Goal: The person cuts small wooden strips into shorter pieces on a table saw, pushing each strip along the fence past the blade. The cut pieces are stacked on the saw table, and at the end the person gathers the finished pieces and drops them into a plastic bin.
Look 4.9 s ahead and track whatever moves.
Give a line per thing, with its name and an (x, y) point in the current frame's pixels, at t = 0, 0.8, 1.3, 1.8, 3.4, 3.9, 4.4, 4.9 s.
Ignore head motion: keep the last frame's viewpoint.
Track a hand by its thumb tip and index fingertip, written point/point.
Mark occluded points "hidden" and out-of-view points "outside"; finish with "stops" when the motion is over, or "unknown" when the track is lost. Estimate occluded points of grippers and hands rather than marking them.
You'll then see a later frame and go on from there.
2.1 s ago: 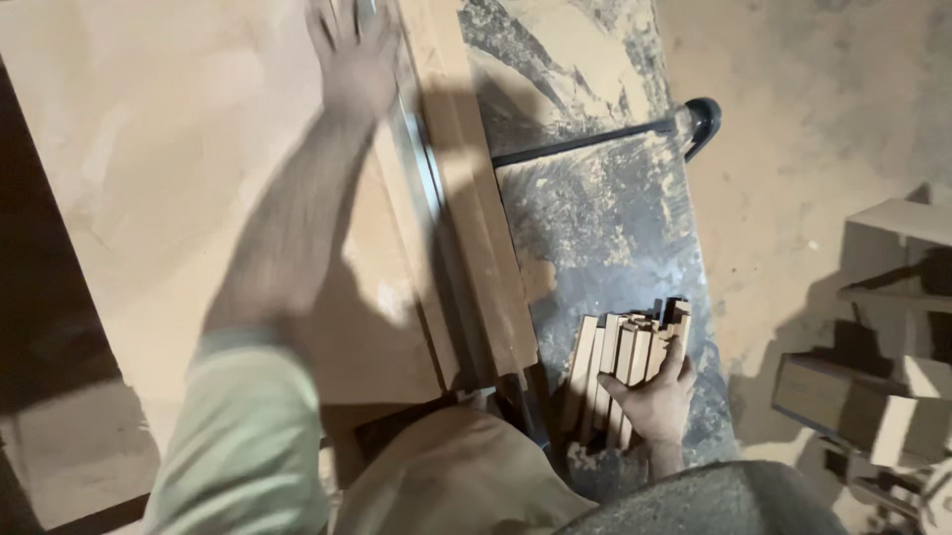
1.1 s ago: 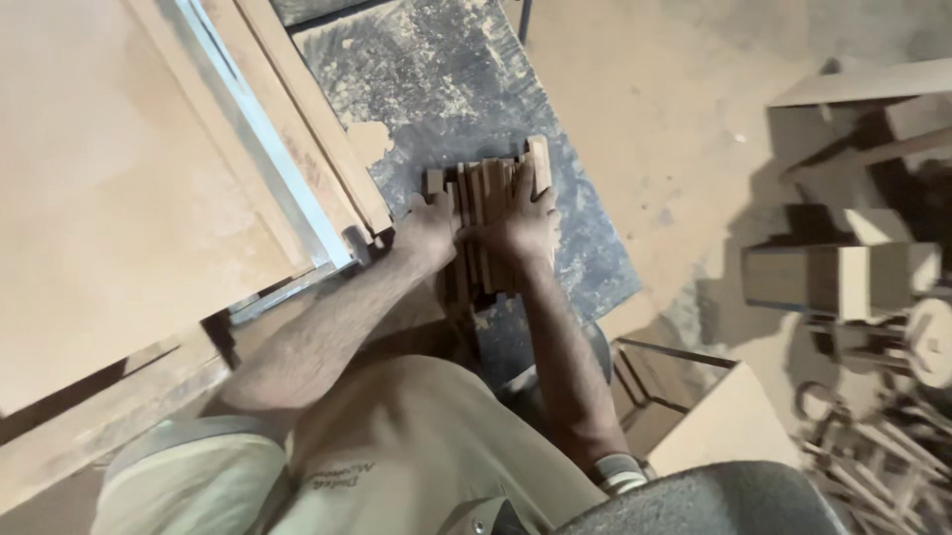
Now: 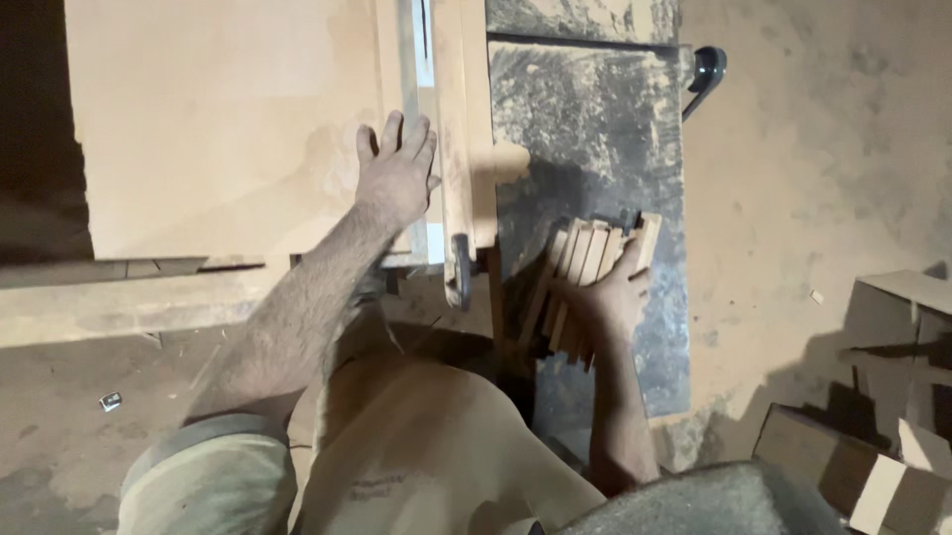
small wooden strip: (541, 287) (541, 287) (536, 281) (437, 220) outside hidden hidden hidden
small wooden strip: hidden hidden hidden (565, 262) (565, 262) (565, 262) (565, 262) (549, 249)
right hand: (551, 286)/(644, 241) (554, 296)/(645, 254) (554, 281)/(648, 247) (550, 259)/(637, 222) (565, 289)/(654, 251) (572, 291)/(661, 253) (564, 283)/(663, 244) (558, 265)/(659, 230)

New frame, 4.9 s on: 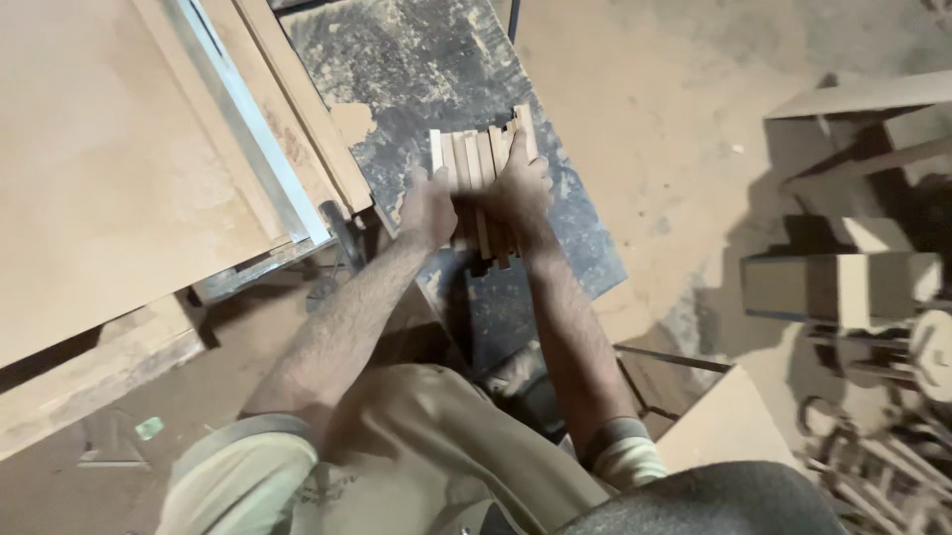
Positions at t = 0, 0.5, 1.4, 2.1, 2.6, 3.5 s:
small wooden strip: (440, 187) (313, 183) (274, 138) hidden hidden hidden
small wooden strip: hidden (455, 190) (455, 190) (455, 190) (455, 190) (386, 173)
left hand: (436, 204)/(438, 172) (321, 193)/(305, 172) (296, 167)/(272, 119) unknown
right hand: (453, 197)/(528, 126) (455, 200)/(517, 116) (474, 204)/(533, 128) (482, 228)/(539, 150) (475, 217)/(534, 140) (465, 187)/(524, 102)

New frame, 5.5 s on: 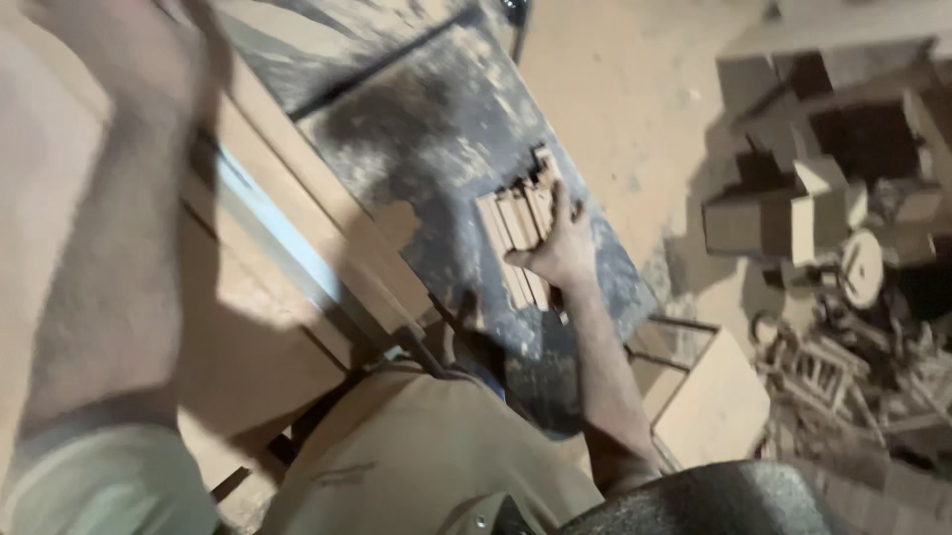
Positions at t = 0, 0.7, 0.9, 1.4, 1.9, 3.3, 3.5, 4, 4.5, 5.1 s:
small wooden strip: (498, 253) (476, 249) (466, 259) (333, 261) (311, 230) hidden hidden hidden hidden hidden
small wooden strip: hidden hidden hidden (497, 252) (497, 252) (497, 252) (493, 237) (371, 279) (351, 272) (272, 187)
left hand: outside (496, 251)/(489, 213) (475, 271)/(465, 224) (340, 269)/(327, 249) (321, 254)/(292, 208) (476, 237)/(471, 224) (494, 238)/(490, 222) (368, 265)/(343, 240) (354, 285)/(329, 255) (279, 197)/(248, 154)
right hand: (510, 261)/(567, 183) (504, 238)/(574, 161) (485, 254)/(551, 173) (494, 255)/(538, 170) (501, 257)/(544, 176) (508, 261)/(564, 178) (504, 253)/(564, 173) (497, 263)/(537, 176) (498, 265)/(537, 178) (509, 278)/(544, 195)

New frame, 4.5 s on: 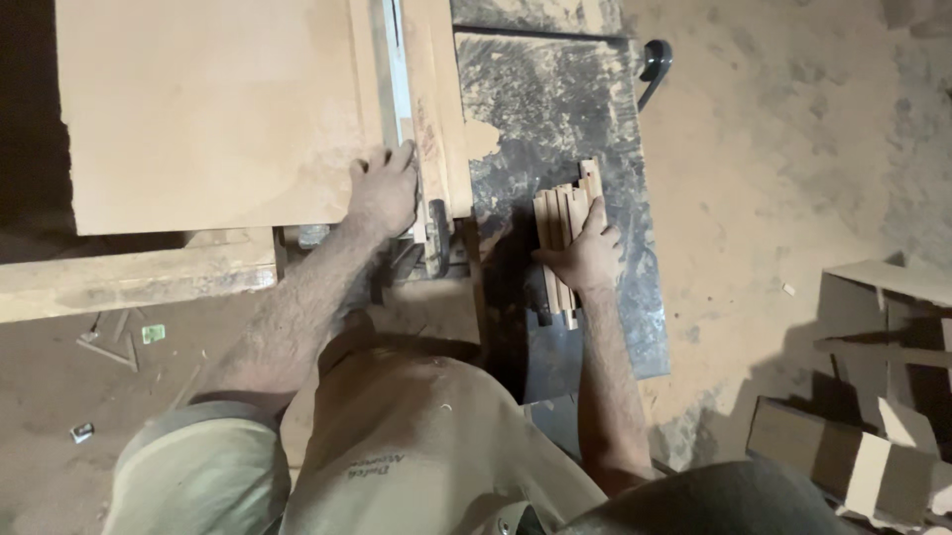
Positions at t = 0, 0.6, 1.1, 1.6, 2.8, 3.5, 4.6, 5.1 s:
small wooden strip: (415, 181) (402, 88) outside hidden hidden hidden hidden hidden
small wooden strip: hidden hidden hidden hidden (397, 168) (408, 139) hidden hidden
left hand: (409, 199)/(406, 166) (400, 103)/(400, 63) outside (511, 62)/(512, 37) (407, 195)/(404, 166) (402, 157)/(405, 121) unknown
right hand: (535, 259)/(608, 198) (538, 276)/(607, 218) (538, 276)/(608, 225) (531, 274)/(609, 223) (540, 225)/(606, 181) (545, 238)/(614, 191) (533, 255)/(608, 213) (531, 255)/(605, 205)

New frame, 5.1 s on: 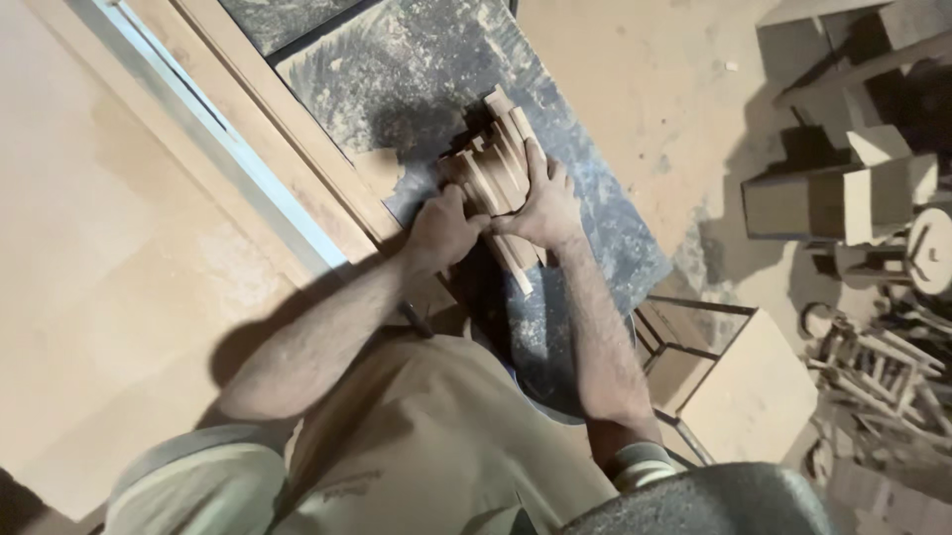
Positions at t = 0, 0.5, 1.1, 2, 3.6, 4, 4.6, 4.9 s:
small wooden strip: (479, 226) (476, 216) (481, 234) (299, 200) hidden hidden hidden hidden
small wooden strip: hidden hidden hidden (471, 212) (471, 212) (472, 219) (410, 218) (371, 217)
left hand: (480, 214)/(466, 196) (472, 205)/(452, 191) (470, 232)/(461, 210) (323, 210)/(293, 185) outside (453, 219)/(466, 193) (344, 204)/(338, 211) (364, 173)/(358, 177)
right hand: (489, 228)/(532, 136) (485, 227)/(519, 129) (486, 224)/(521, 121) (485, 214)/(521, 115) (498, 237)/(536, 142) (493, 226)/(534, 133) (457, 222)/(487, 133) (452, 213)/(486, 121)

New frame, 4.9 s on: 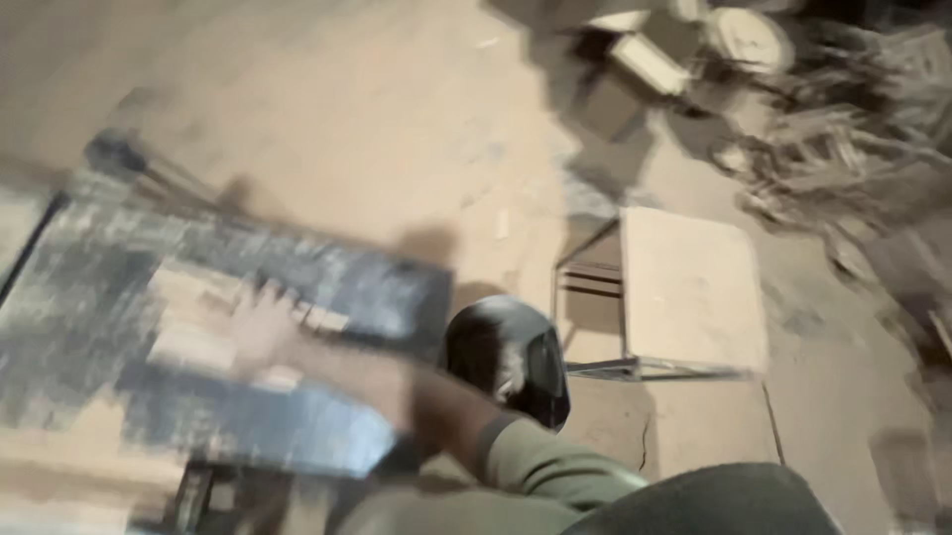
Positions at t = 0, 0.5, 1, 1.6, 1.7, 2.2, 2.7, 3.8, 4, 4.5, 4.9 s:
small wooden strip: (128, 458) (66, 506) (73, 490) outside outside hidden hidden hidden hidden hidden hidden
small wooden strip: hidden (216, 348) (216, 348) (216, 348) (216, 348) (216, 348) (216, 348) (83, 491) (92, 482) outside outside
left hand: (134, 412)/(137, 417) (94, 489)/(95, 486) (125, 460)/(84, 458) (44, 448)/outside outside unknown
right hand: (240, 376)/(204, 287) (243, 345)/(205, 255) (251, 329)/(217, 243) (285, 328)/(247, 244) (281, 332)/(245, 248) (274, 339)/(246, 248) (274, 335)/(248, 243) (269, 344)/(221, 264) (276, 342)/(227, 261) (294, 347)/(249, 265) (291, 352)/(249, 270)

